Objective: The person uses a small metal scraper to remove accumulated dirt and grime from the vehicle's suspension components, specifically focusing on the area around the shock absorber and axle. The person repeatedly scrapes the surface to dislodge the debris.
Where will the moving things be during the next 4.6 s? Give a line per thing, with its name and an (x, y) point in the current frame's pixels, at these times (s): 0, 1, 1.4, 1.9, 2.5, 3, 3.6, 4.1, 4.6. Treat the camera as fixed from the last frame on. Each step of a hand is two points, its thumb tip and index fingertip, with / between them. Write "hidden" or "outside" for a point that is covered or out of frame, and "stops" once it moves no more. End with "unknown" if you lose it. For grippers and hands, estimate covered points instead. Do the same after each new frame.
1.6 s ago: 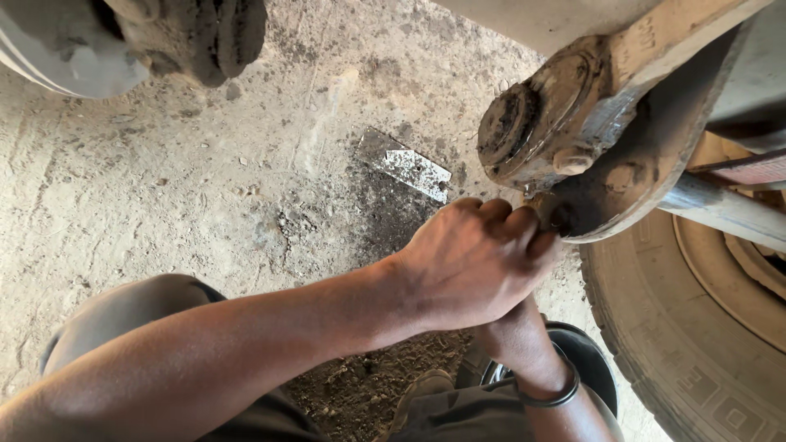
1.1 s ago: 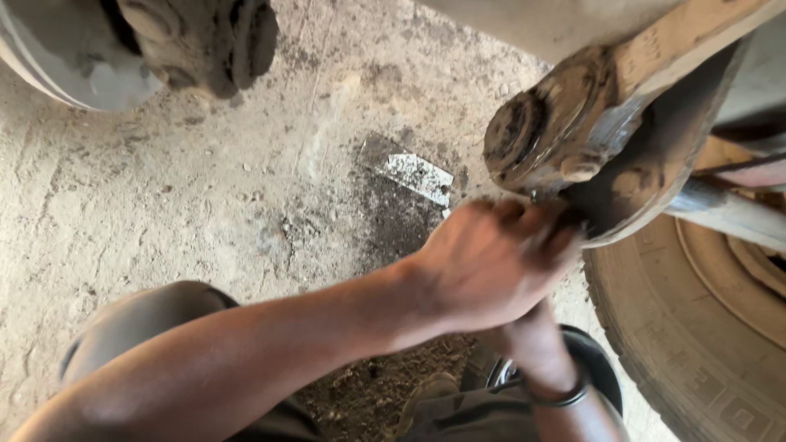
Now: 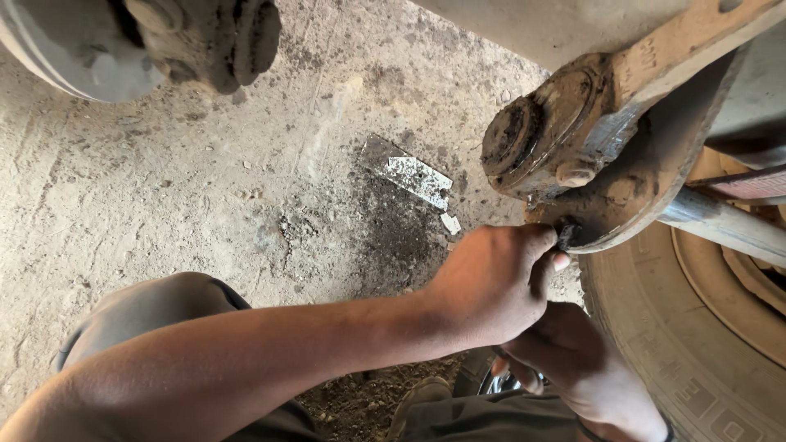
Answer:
thin flat metal scraper: (544, 276) (552, 306) (550, 305) (577, 311) (579, 325) (574, 300) (524, 308) (509, 324) (515, 274)
left hand: (561, 251)/(559, 251) (566, 244)/(571, 264) (575, 247)/(577, 270) (580, 246)/(593, 265) (591, 261)/(589, 301) (583, 237)/(585, 276) (553, 258)/(557, 274) (533, 226)/(536, 265) (492, 276)/(471, 279)
right hand: (513, 340)/(510, 353) (536, 341)/(524, 353) (534, 333)/(527, 353) (573, 354)/(547, 359) (562, 365)/(538, 374) (581, 315)/(539, 346) (519, 336)/(510, 341) (488, 364)/(485, 364) (477, 348)/(462, 346)

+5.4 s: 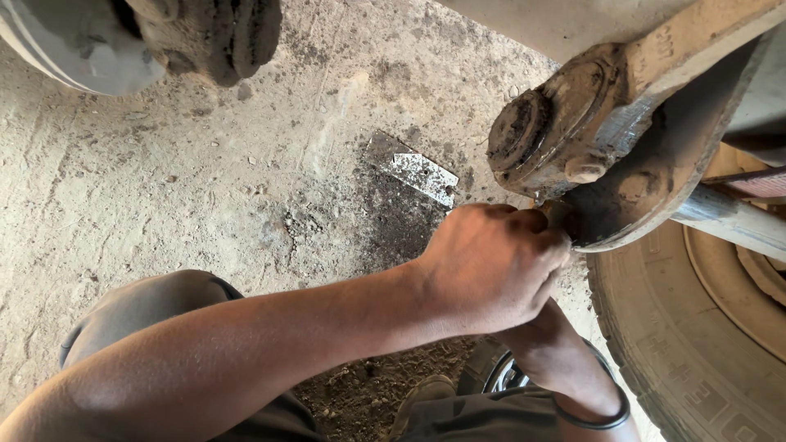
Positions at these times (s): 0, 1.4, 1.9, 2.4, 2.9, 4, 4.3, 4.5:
thin flat metal scraper: hidden (542, 312) (553, 315) (545, 303) (538, 297) (553, 305) (558, 306) (549, 309)
left hand: (547, 254)/(538, 262) (559, 275)/(544, 297) (570, 271)/(556, 297) (541, 274)/(565, 288) (551, 251)/(540, 277) (557, 269)/(561, 295) (567, 271)/(558, 298) (587, 239)/(582, 261)
right hand: (494, 327)/(491, 312) (519, 343)/(512, 348) (531, 348)/(520, 358) (532, 333)/(518, 342) (526, 319)/(503, 317) (535, 353)/(535, 357) (539, 339)/(537, 343) (547, 328)/(533, 315)

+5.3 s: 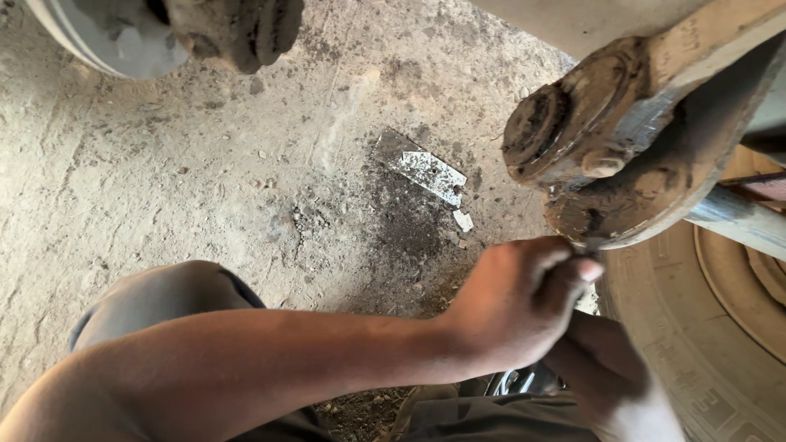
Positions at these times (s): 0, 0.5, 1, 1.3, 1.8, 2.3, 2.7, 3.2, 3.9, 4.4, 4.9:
thin flat metal scraper: (572, 307) (560, 312) (558, 306) (556, 316) (556, 310) (564, 306) (571, 315) (566, 330) (680, 313) (708, 261) (689, 253)
left hand: (593, 265)/(585, 288) (571, 263)/(578, 290) (566, 264)/(552, 297) (566, 276)/(570, 294) (577, 267)/(560, 287) (576, 266)/(563, 298) (587, 270)/(576, 310) (582, 252)/(564, 296) (626, 218)/(586, 286) (517, 59)/(518, 97) (505, 71)/(505, 111)
right hand: (544, 341)/(538, 327) (538, 349)/(537, 339) (535, 338)/(524, 349) (533, 349)/(528, 360) (536, 344)/(527, 354) (539, 335)/(534, 349) (550, 353)/(550, 359) (574, 332)/(542, 322) (652, 320)/(689, 303) (692, 290)/(707, 292) (698, 285)/(702, 262)

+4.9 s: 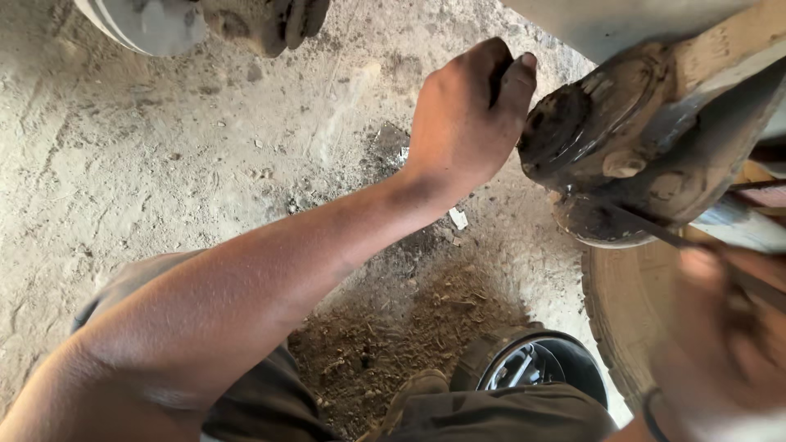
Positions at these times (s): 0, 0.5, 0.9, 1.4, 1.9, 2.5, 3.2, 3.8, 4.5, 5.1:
thin flat metal scraper: (688, 248) (695, 248) (678, 235) (690, 250) (694, 276) (693, 231) (701, 238) (700, 265) (702, 228) (697, 245)
left hand: (522, 66)/(518, 107) (530, 67)/(521, 104) (527, 73)/(523, 109) (526, 85)/(520, 119) (521, 84)/(521, 113) (541, 78)/(534, 87) (544, 65)/(537, 93) (539, 71)/(536, 91) (542, 76)/(534, 94) (525, 79)/(518, 102)
right hand: (695, 278)/(699, 257) (718, 274)/(709, 253) (688, 273)/(689, 260) (683, 264)/(691, 250) (653, 246)/(668, 238) (694, 251)/(696, 242) (630, 215)/(645, 207) (650, 219)/(664, 219) (709, 238)/(701, 241) (672, 221)/(668, 237)

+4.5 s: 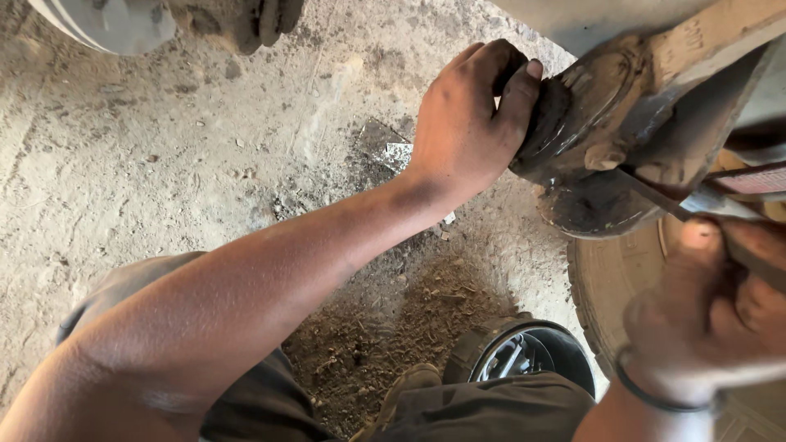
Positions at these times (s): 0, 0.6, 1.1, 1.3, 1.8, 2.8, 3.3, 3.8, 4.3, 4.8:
thin flat metal scraper: (688, 219) (683, 236) (702, 255) (701, 250) (611, 252) (500, 212) (509, 205) (515, 236) (516, 235) (506, 250)
left hand: (529, 73)/(523, 91) (514, 76)/(507, 99) (513, 75)/(502, 98) (509, 79)/(502, 100) (519, 218)/(527, 239) (518, 185)/(529, 190) (522, 185)/(515, 203) (537, 197)/(538, 208) (539, 193)/(523, 229) (524, 210)/(510, 240)
right hand: (695, 229)/(688, 232) (660, 213)/(656, 228) (674, 240)/(651, 254) (699, 264)/(670, 275) (594, 242)/(601, 245) (475, 235)/(461, 245) (466, 225)/(454, 239) (478, 256)/(470, 279) (488, 258)/(482, 280) (482, 274)/(480, 301)

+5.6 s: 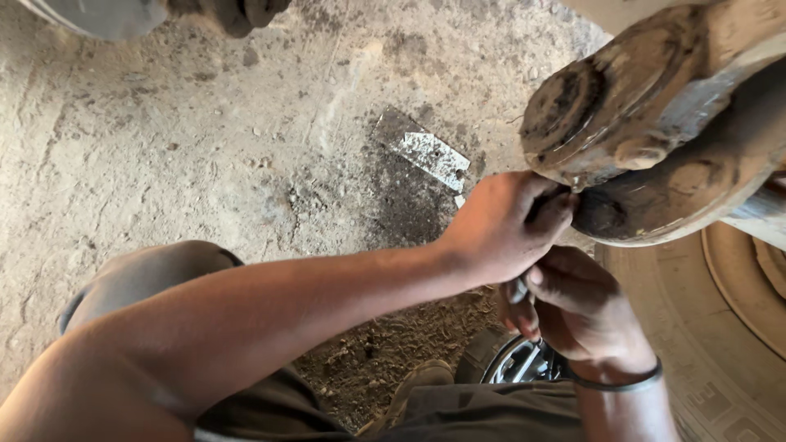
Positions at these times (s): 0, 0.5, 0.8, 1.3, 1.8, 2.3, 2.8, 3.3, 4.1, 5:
thin flat metal scraper: (536, 252) (539, 258) (544, 258) (542, 164) (571, 164) (569, 169) (568, 174) (566, 180) (565, 196) (563, 211)
left hand: (569, 202)/(572, 209) (560, 212)/(563, 234) (569, 222)/(560, 245) (535, 168)/(557, 153) (557, 159)/(584, 157) (556, 171)/(582, 173) (560, 158)/(575, 164) (547, 185)/(582, 173) (563, 191)/(575, 206) (540, 231)/(540, 233)
right hand: (545, 275)/(523, 286) (538, 295)/(524, 321) (540, 298)/(528, 315) (542, 251)/(527, 254) (627, 236)/(626, 229) (621, 229)/(624, 223) (625, 222)/(625, 220) (624, 227)/(625, 217) (622, 228)/(626, 221) (624, 229)/(626, 226)

